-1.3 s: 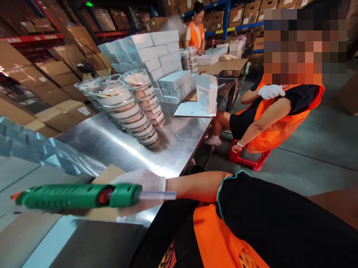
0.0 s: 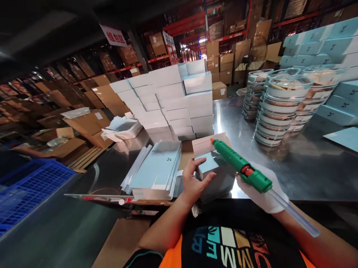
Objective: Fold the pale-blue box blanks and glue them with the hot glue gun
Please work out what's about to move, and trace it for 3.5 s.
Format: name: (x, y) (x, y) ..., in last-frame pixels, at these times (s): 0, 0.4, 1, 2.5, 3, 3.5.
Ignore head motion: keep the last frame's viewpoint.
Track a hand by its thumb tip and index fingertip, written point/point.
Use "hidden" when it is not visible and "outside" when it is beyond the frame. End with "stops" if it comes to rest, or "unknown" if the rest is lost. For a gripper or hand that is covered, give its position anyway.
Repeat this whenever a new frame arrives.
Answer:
pale-blue folded box: (214, 176) (215, 176) (214, 176) (226, 132) (198, 70) (198, 70)
left hand: (214, 172)/(206, 159) (214, 172)/(205, 160) (203, 167)/(198, 159) (198, 177)/(190, 161) (202, 174)/(198, 166) (260, 198)/(261, 190)

